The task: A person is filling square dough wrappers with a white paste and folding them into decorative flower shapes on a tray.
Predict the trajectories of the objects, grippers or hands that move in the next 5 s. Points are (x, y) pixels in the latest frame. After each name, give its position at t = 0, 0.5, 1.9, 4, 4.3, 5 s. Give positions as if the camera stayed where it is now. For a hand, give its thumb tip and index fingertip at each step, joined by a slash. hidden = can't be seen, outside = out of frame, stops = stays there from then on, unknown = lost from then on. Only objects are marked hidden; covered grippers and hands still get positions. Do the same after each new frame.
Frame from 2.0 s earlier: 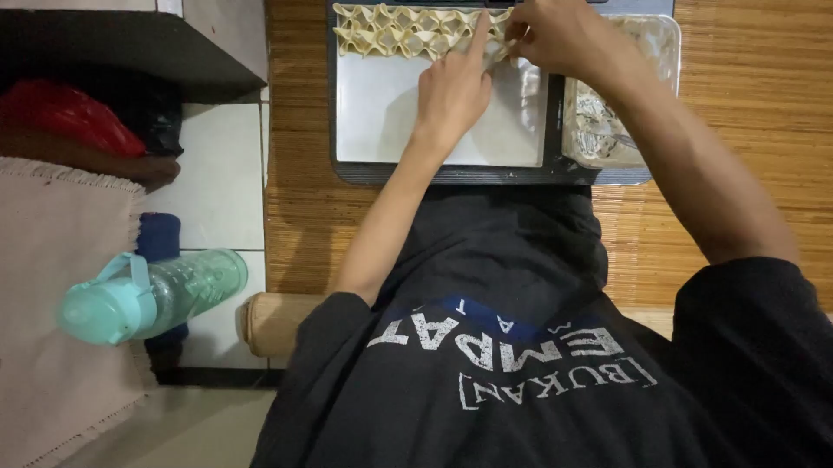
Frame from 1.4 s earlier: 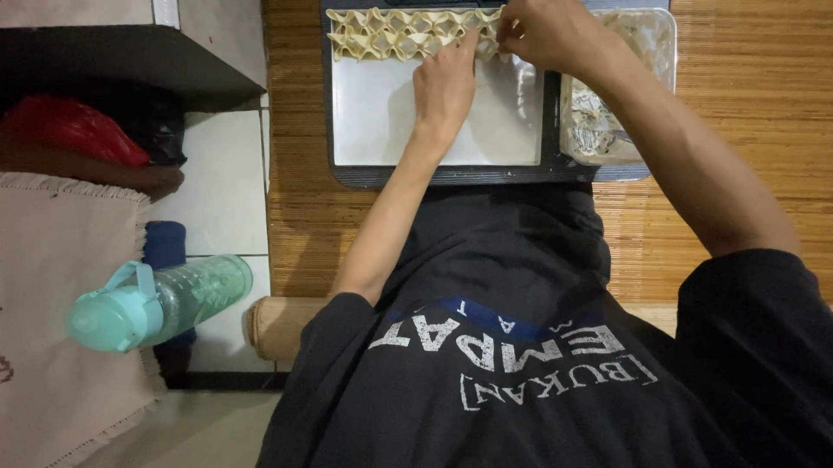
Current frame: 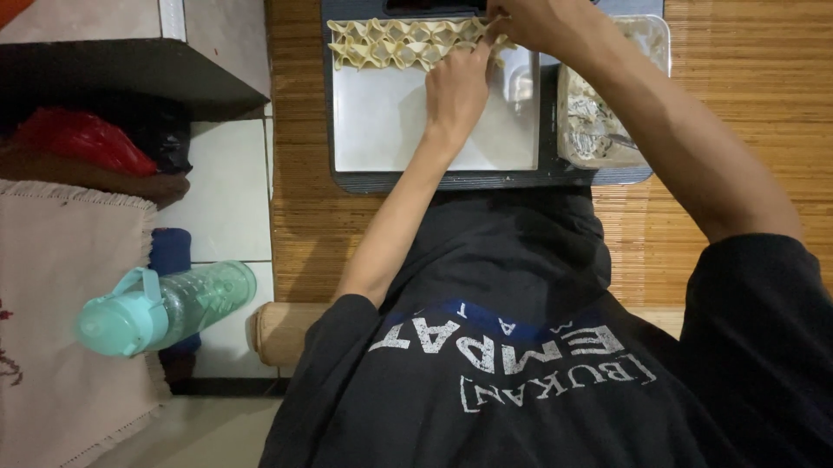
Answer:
folded flower-shaped dumpling: (496, 34) (496, 35) (506, 25) (496, 14) stops
left hand: (478, 59)/(487, 30) (471, 64)/(478, 55) (476, 13)/(479, 10) (499, 107)/(507, 101) stops
right hand: (491, 27)/(494, 16) (492, 32)/(491, 18) (519, 16)/(515, 11) unknown

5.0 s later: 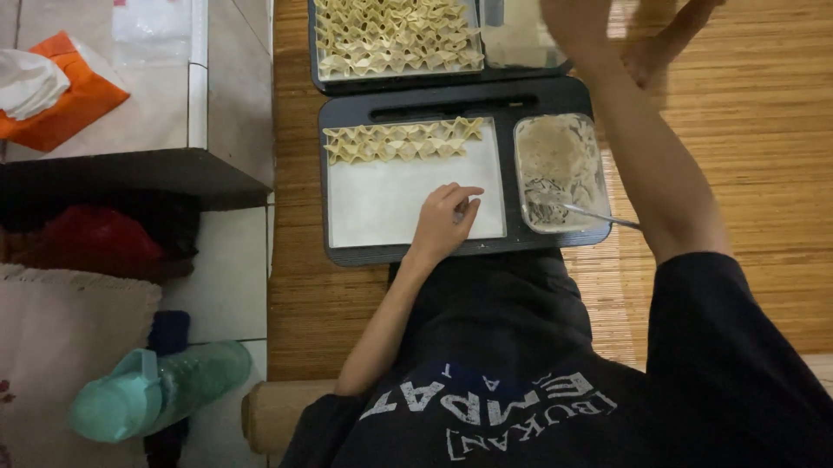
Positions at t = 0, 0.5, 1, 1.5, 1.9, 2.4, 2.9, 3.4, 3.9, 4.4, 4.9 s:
square dough wrapper: hidden hidden (454, 203) (471, 208) (491, 216) (493, 217) (488, 217) (488, 215) stops
metal fork: (586, 212) (586, 212) (586, 212) (600, 214) (593, 195) (595, 177) (603, 163) (586, 168) (582, 170) (601, 166) (636, 160)
left hand: (477, 200)/(482, 193) (451, 162)/(467, 142) (456, 193)/(473, 173) (473, 197)/(493, 179) (495, 204)/(516, 191) (498, 205)/(517, 191) (493, 205)/(510, 189) (492, 203)/(509, 186) (492, 201)/(511, 185) (494, 203)/(510, 184) (486, 198)/(505, 178)

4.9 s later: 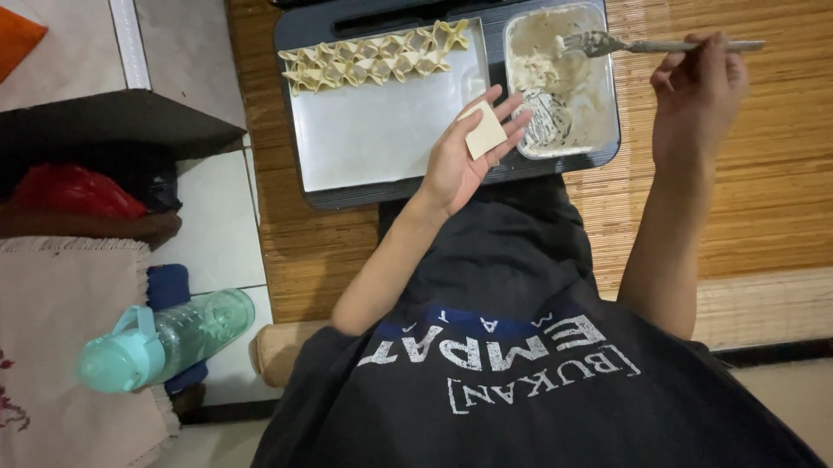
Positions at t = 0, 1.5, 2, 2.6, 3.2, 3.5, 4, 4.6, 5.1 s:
square dough wrapper: (482, 130) (511, 78) (474, 82) (486, 90) stops
metal fork: (659, 47) (630, 63) (658, 53) (588, 67) (594, 80) (588, 79) (612, 74) (587, 98) (588, 88)
left hand: (476, 116)/(499, 89) (494, 56)/(540, 13) (454, 66)/(481, 30) (471, 73)/(495, 49) stops
right hand: (719, 37)/(696, 42) (698, 60)/(688, 51) (708, 45)/(699, 49) (615, 49)/(607, 59) (627, 57)/(613, 70) (610, 61)/(593, 76) (657, 60)/(635, 66) (605, 82)/(600, 90) (615, 79)/(606, 82)

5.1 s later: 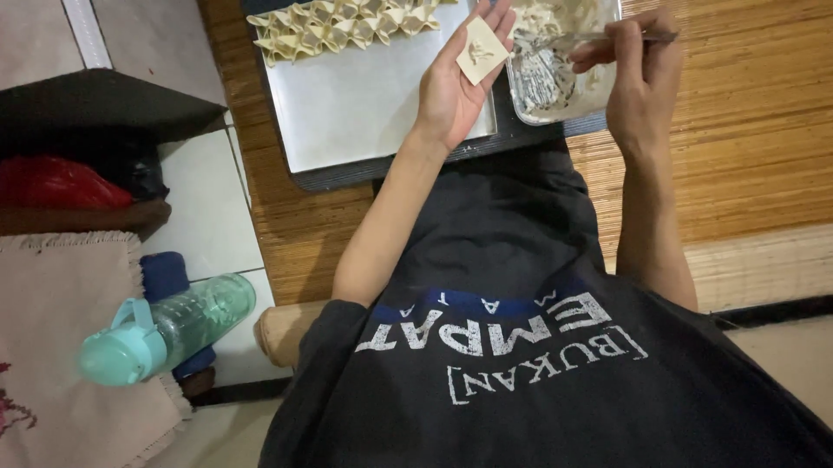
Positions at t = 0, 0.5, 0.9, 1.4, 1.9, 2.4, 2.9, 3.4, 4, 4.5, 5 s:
square dough wrapper: (482, 51) (479, 49) (484, 43) (503, 50) (506, 59) (504, 47) (472, 30) (433, 41) (433, 65) (434, 80) (471, 56)
metal fork: (596, 36) (665, 4) (649, 13) (602, 36) (609, 42) (666, 11) (633, 32) (605, 61) (619, 119) stops
left hand: (464, 31)/(490, 0) (459, 30)/outside (459, 21)/outside (477, 28)/outside (486, 33)/outside (477, 27)/outside (433, 14)/outside (407, 16)/outside (407, 43)/(410, 16) (400, 65)/(403, 41) (471, 118)/(436, 10)
right hand: (627, 25)/(617, 29) (714, 7)/(695, 1) (719, 14)/(702, 19) (676, 33)/(667, 44) (678, 34)/(676, 46) (753, 23)/(742, 28) (693, 29)/(678, 34) (638, 84)/(628, 75) (500, 89)/(489, 59) (466, 68)/(460, 59) (504, 27)/(498, 18)

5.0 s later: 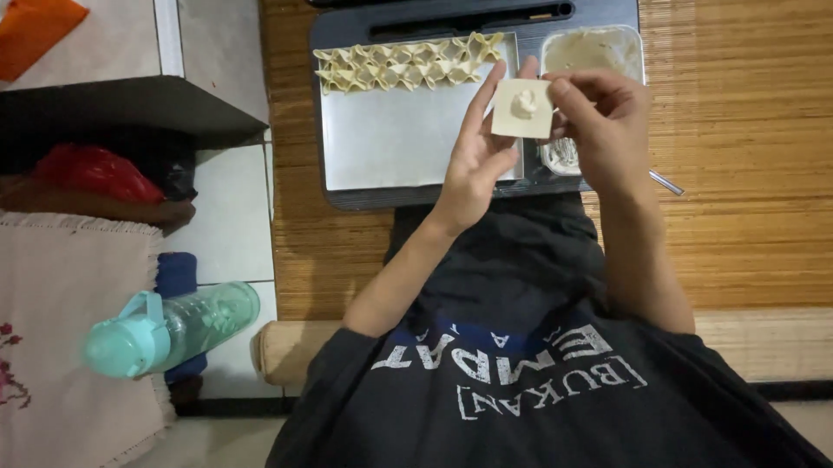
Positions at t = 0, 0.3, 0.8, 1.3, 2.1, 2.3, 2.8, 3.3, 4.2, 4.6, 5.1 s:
square dough wrapper: (523, 108) (527, 112) (522, 110) (523, 117) (516, 126) (517, 127) (519, 121) (518, 122) (518, 126) (522, 126) (529, 127)
left hand: (514, 162)/(502, 65) (528, 146)/(507, 70) (528, 133)/(505, 81) (531, 136)/(516, 97) (526, 133)/(518, 112) (524, 137)/(516, 117) (528, 132)/(519, 111) (528, 132)/(522, 110) (527, 134)/(527, 110) (525, 133)/(522, 112) (522, 129)/(528, 115)
right hand: (557, 88)/(551, 81) (560, 95)/(556, 86) (545, 134)/(569, 93) (544, 123)/(556, 111) (528, 134)/(539, 126) (534, 133)/(539, 125) (533, 131)/(539, 121) (534, 126)/(540, 119) (530, 125)/(535, 118) (532, 133)/(537, 128) (528, 142)/(533, 125)

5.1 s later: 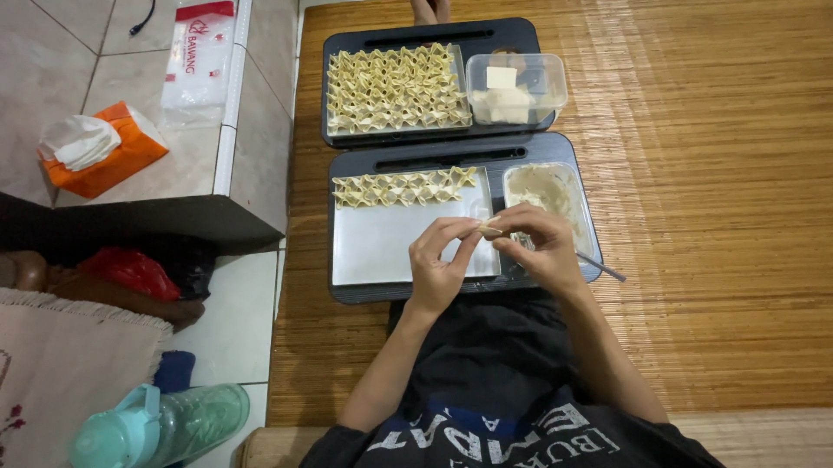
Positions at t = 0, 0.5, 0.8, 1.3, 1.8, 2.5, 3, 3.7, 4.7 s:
square dough wrapper: (487, 229) (483, 222) (476, 230) (483, 222) (480, 223) (481, 219) (475, 222) (470, 231) (478, 229)
left hand: (481, 230)/(482, 219) (474, 226)/(476, 218) (478, 231)/(478, 220) (486, 238)/(482, 220) (476, 230)/(474, 219) (449, 222)/(457, 207) (492, 248)/(460, 194) (478, 235)/(467, 213) (476, 234)/(475, 219)
right hand: (489, 240)/(491, 228) (495, 220)/(509, 215) (479, 231)/(485, 226) (478, 232)/(489, 219) (479, 233)/(483, 227) (497, 214)/(499, 212) (490, 216)/(492, 217) (479, 235)/(484, 222) (483, 230)/(488, 224)

